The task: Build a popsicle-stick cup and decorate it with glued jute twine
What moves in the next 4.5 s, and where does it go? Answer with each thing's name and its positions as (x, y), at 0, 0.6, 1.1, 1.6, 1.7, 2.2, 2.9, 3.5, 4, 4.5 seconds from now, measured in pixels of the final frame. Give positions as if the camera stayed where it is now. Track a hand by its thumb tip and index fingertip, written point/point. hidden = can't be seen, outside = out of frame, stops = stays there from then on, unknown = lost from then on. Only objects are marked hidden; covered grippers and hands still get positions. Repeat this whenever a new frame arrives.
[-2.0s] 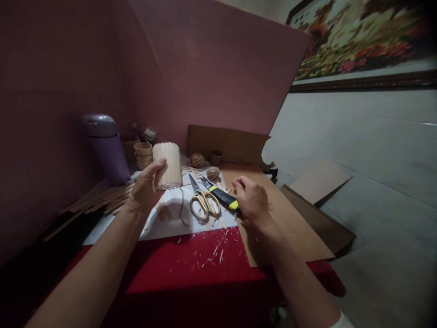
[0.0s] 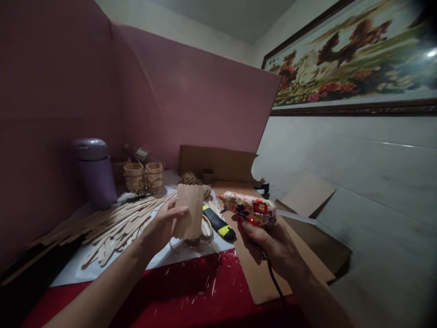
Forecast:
popsicle-stick cup: (188, 212) (193, 218) (194, 221) (191, 220) stops
floral hot glue gun: (249, 210) (228, 206) (234, 202) (232, 204) (233, 204) (227, 216) (226, 214) (226, 213) (228, 213) (230, 212)
left hand: (190, 207)/(195, 198) (195, 209)/(200, 203) stops
right hand: (243, 222)/(240, 235) (221, 218)/(216, 220) (223, 211)/(215, 202) (219, 213)/(214, 201) (221, 213)/(213, 206) (220, 230)/(214, 228) (220, 226)/(213, 224) (220, 226)/(214, 227) (222, 225)/(215, 222) (224, 224)/(217, 220)

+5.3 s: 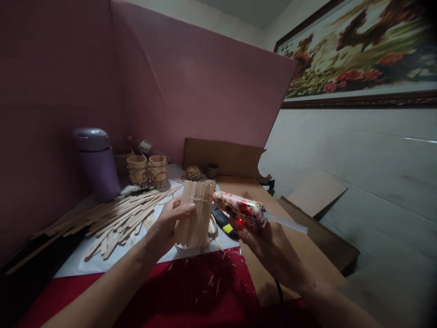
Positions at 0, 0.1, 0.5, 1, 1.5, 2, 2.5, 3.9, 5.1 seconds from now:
floral hot glue gun: (240, 210) (240, 209) (241, 209) (244, 205) (234, 204) (234, 207) (236, 207) (239, 205) (258, 190)
left hand: (197, 205)/(205, 199) (196, 205)/(205, 199) (192, 202)/(202, 190) (185, 198)/(201, 197) (195, 202)/(201, 197) (201, 207)/(200, 197) (200, 206)/(200, 197) (193, 204)/(201, 196) (185, 198)/(202, 196)
right hand: (234, 220)/(225, 217) (234, 220)/(225, 216) (235, 220)/(225, 217) (238, 219)/(233, 225) (229, 217)/(224, 221) (229, 218)/(222, 220) (231, 219)/(222, 218) (232, 221)/(224, 206) (247, 195)/(250, 215)

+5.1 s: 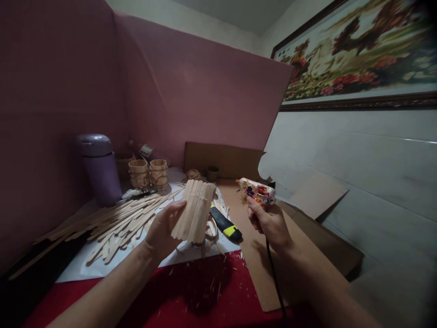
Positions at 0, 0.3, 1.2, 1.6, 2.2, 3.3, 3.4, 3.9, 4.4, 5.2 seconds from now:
popsicle-stick cup: (195, 211) (196, 212) (159, 181) (144, 181) (159, 186) (197, 221) (198, 221) (198, 221) (198, 222) (196, 219)
floral hot glue gun: (257, 193) (257, 200) (256, 218) stops
braided jute twine piece: hidden hidden (176, 228) (179, 241) (222, 241) (205, 208) stops
left hand: (186, 201)/(202, 199) (190, 204)/(202, 197) (158, 176)/(158, 170) (149, 174)/(147, 167) (164, 179)/(165, 178) (212, 215)/(203, 200) (213, 215)/(203, 200) (214, 213)/(206, 201) (200, 201)/(207, 198) (195, 197)/(203, 202)

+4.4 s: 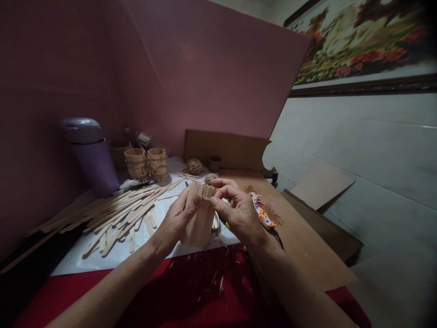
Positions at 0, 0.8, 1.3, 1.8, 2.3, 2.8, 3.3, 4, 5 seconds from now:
left hand: (201, 194)/(208, 190) (196, 189)/(204, 194) (197, 191)/(205, 196) (200, 191)/(211, 195) (190, 189)/(213, 200) (194, 189)/(213, 193) (200, 192)/(204, 196) (201, 195)/(205, 196) (196, 197)/(209, 193)
right hand: (211, 198)/(215, 205) (212, 201)/(218, 199) (219, 197)/(218, 202) (219, 196)/(220, 205) (218, 196)/(221, 204) (219, 199)/(221, 204) (214, 206)/(215, 208) (216, 204)/(219, 211) (219, 202)/(218, 210)

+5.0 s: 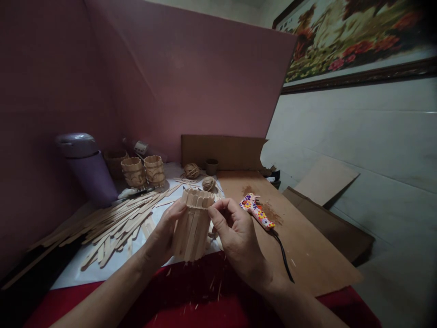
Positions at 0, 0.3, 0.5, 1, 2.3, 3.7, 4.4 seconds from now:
braided jute twine piece: (201, 208) (201, 208) (201, 208) (202, 207) (204, 229) (199, 215) (204, 213)
left hand: (188, 204)/(203, 198) (187, 203)/(203, 203) (187, 202)/(204, 204) (189, 197)/(205, 201) (199, 213)/(197, 202) (209, 218)/(198, 194) (199, 211)/(203, 198)
right hand: (210, 207)/(210, 215) (209, 208)/(209, 216) (209, 207)/(209, 215) (210, 207)/(212, 213) (238, 208)/(236, 213) (205, 216)/(211, 228) (210, 214)/(214, 226)

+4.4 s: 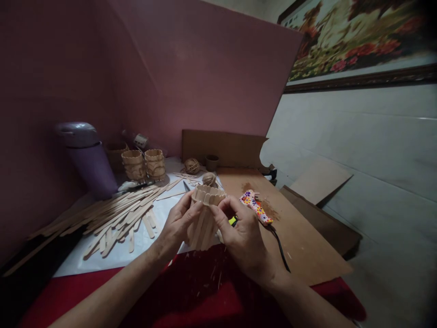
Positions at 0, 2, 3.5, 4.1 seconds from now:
popsicle-stick cup: (204, 217) (202, 208) (206, 205) (206, 205)
floral hot glue gun: (256, 207) (235, 233) (229, 232) (230, 231)
braided jute twine piece: (208, 206) (207, 233) (212, 238) (212, 239)
left hand: (203, 204)/(206, 192) (206, 215)/(193, 184) (198, 212)/(199, 189) (199, 210)/(198, 189)
right hand: (214, 207)/(218, 219) (236, 260)/(218, 243) (234, 263)/(215, 242) (234, 265)/(215, 242)

